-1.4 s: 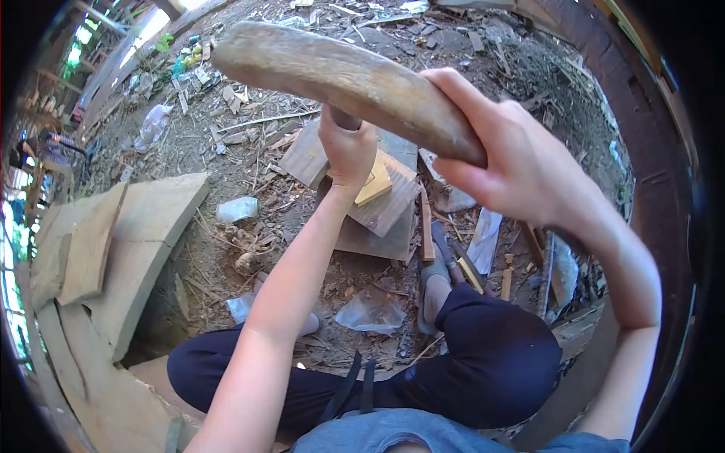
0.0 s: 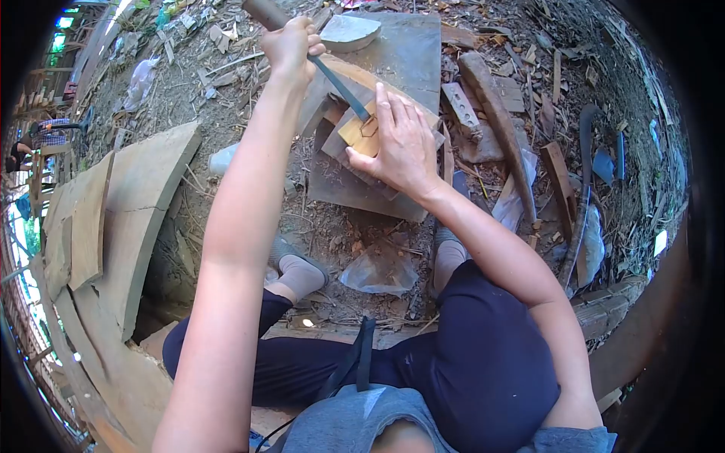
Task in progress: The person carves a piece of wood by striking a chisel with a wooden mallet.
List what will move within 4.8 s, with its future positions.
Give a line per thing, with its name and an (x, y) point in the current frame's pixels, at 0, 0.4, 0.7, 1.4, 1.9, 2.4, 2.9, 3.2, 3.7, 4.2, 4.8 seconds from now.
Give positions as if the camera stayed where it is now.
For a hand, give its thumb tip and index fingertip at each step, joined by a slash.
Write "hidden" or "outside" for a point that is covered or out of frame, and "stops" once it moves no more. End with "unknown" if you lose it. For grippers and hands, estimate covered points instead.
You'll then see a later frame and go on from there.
chisel with wooden handle: (306, 52) (321, 70) (337, 58) (281, 69) (276, 84) (303, 70) (309, 57) (315, 53) (322, 46) (312, 49) (303, 65)
long curved wooden mallet club: (503, 130) (503, 130) (503, 130) (503, 130) (503, 130) (503, 130) (497, 136) (520, 108) hidden (512, 83) (502, 141)
small yellow wood block with carved outline: (365, 133) (366, 132) (365, 130) (364, 130) (364, 130) (373, 138) (382, 131) (382, 131) (382, 131) (382, 131) (364, 134)
left hand: (311, 18)/(300, 22) (322, 37)/(314, 41) (350, 24)/(341, 27) (283, 22)/(262, 37) (261, 39)/(250, 58) (313, 27)/(287, 38) (338, 33)/(309, 35) (337, 29)/(307, 31) (346, 30)/(314, 24) (340, 31)/(310, 27) (334, 31)/(308, 37)
right hand: (353, 151)/(384, 86) (353, 151)/(385, 85) (350, 151)/(384, 81) (351, 151)/(382, 79) (354, 152)/(383, 81) (371, 118)/(387, 78) (492, 144)/(502, 126) (511, 113)/(503, 76) unknown

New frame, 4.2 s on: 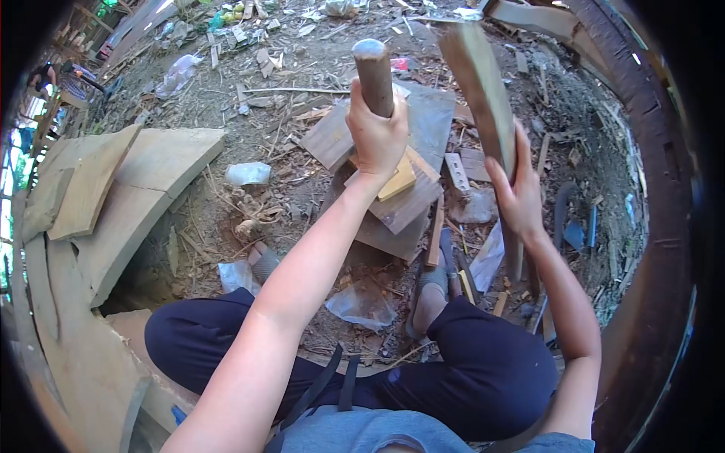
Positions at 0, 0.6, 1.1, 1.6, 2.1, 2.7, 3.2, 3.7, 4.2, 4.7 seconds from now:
chisel with wooden handle: (377, 100) (366, 109) (345, 109) (334, 135) (329, 113) (341, 110) (344, 111) (385, 97) (343, 114) (366, 110)
long curved wooden mallet club: (501, 147) (487, 202) stops
small yellow wood block with carved outline: (397, 178) (383, 177) (381, 178) (381, 178) (381, 177) (381, 178) (380, 178) (383, 181) (382, 177) (376, 181)
left hand: (399, 93)/(381, 84) (393, 92)/(374, 90) (349, 75)/(339, 83) (329, 103)/(323, 109) (324, 73)/(316, 86) (346, 72)/(332, 81) (347, 71)/(334, 80) (407, 74)/(390, 72) (346, 81)/(337, 86) (378, 76)/(370, 80)
right hand: (489, 159)/(516, 118) (365, 189)/(408, 140) (372, 189)/(405, 143) (373, 189)/(406, 144) (370, 191)/(405, 144) (372, 191)/(405, 141) (372, 191)/(406, 141) (371, 190)/(406, 140) (372, 192)/(408, 139) (370, 197)/(403, 141)

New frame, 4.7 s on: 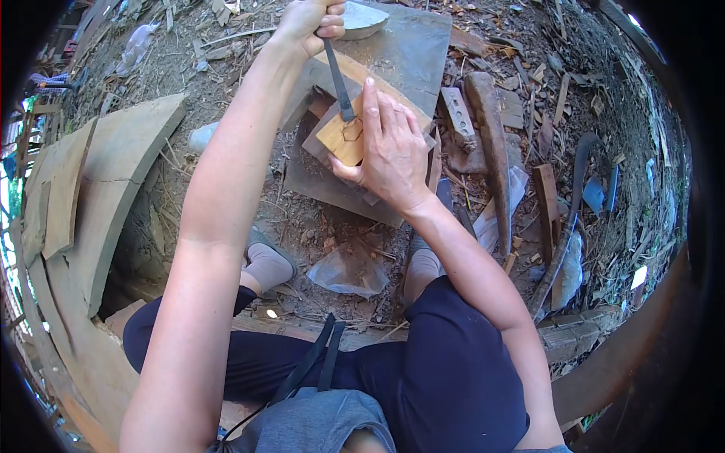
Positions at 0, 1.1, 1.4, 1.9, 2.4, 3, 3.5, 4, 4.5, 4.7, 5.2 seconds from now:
chisel with wooden handle: (326, 43) (332, 89) (337, 88) (346, 105) (327, 105) (333, 99) (315, 100) (259, 27) (278, 30) (280, 31) (297, 30)
small yellow wood block with carved outline: (343, 136) (355, 123) (356, 122) (359, 130) (357, 119) (355, 123) (354, 118) (357, 113) stops
left hand: outside/(326, 5) (363, 111)/(346, 90) (364, 105)/(350, 84) (360, 107)/(350, 91) (343, 109)/(333, 101) (354, 102)/(343, 91) (347, 105)/(332, 98) outside outside outside outside
right hand: (336, 158)/(373, 81) (342, 139)/(381, 70) (341, 138)/(385, 70) (345, 145)/(374, 87) (342, 140)/(381, 67) (344, 139)/(375, 70) (338, 141)/(379, 65) (359, 142)/(375, 80) (357, 137)/(381, 81) stops

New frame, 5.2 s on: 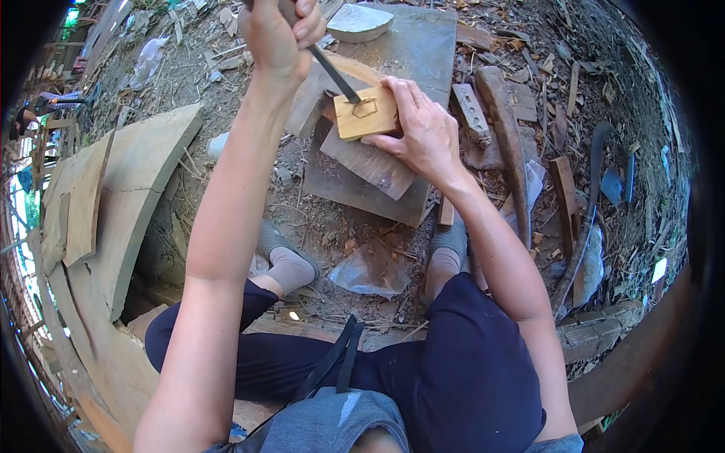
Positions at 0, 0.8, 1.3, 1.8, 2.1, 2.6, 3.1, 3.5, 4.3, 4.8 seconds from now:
chisel with wooden handle: (301, 37) (321, 33) (304, 26) (312, 19) (311, 15) (308, 19) (299, 33) (300, 32) (323, 25) (328, 43)
long curved wooden mallet club: (511, 147) (511, 147) (510, 151) hidden hidden (586, 67) (513, 148) (523, 139) stops
small yellow wood block with carved outline: (366, 112) (367, 116) (367, 116) (367, 116) (367, 116) (367, 116) (367, 116) (356, 130) (350, 118) (354, 123)
left hand: outside outside outside/(322, 7) outside/(331, 14) (338, 1)/outside (340, 3)/(326, 6) (347, 6)/(333, 16) outside/(329, 15) outside (337, 2)/(327, 12)
right hand: (369, 134)/(387, 81) (380, 127)/(402, 73) (507, 171)/(526, 154) unknown

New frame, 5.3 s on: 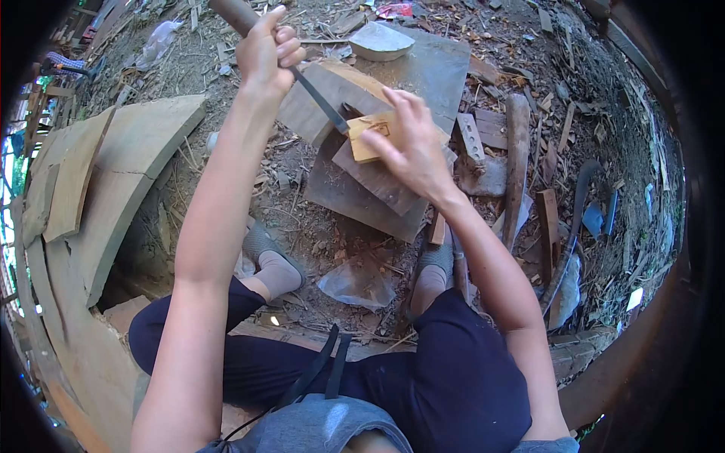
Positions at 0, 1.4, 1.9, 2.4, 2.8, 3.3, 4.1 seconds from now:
chisel with wooden handle: (283, 60) (296, 48) (319, 56) (335, 51) (343, 49) (351, 35) (365, 32)
left hand: (282, 10)/(270, 25) outside/(293, 7) outside/(317, 19) outside/(337, 17) (377, 13)/(358, 19) (393, 20)/(370, 21) (397, 35)/(383, 40)
right hand: (361, 143)/(391, 87) (376, 152)/(374, 114) (380, 149)/(383, 142) (380, 149)/(385, 142) (464, 131)/(476, 108) (512, 173)/(515, 174) unknown

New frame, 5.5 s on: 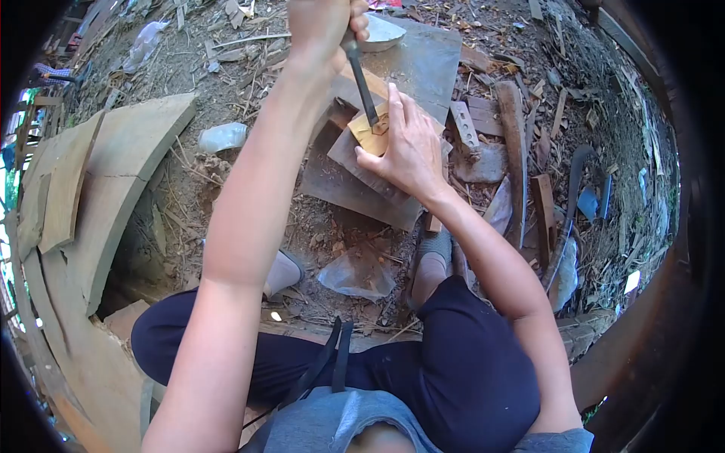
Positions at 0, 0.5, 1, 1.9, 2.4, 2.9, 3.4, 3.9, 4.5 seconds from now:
chisel with wooden handle: (347, 40) (339, 42) (283, 63) (344, 127) (343, 128) (357, 116) (327, 70) (369, 58) (377, 68)
small yellow wood block with carved outline: (372, 133) (373, 131) (374, 132) (380, 140) (380, 137) (391, 130) (384, 127) stops
left hand: outside outside/(334, 7) (262, 1)/(254, 22) (368, 132)/(357, 121) (371, 141)/(357, 142) (385, 132)/(371, 135) outside outside outside/(386, 13)
right hand: (362, 151)/(397, 84) (363, 154)/(395, 80) (363, 157)/(393, 79) (368, 164)/(389, 82) (413, 132)/(391, 114) (394, 152)/(393, 92) stops

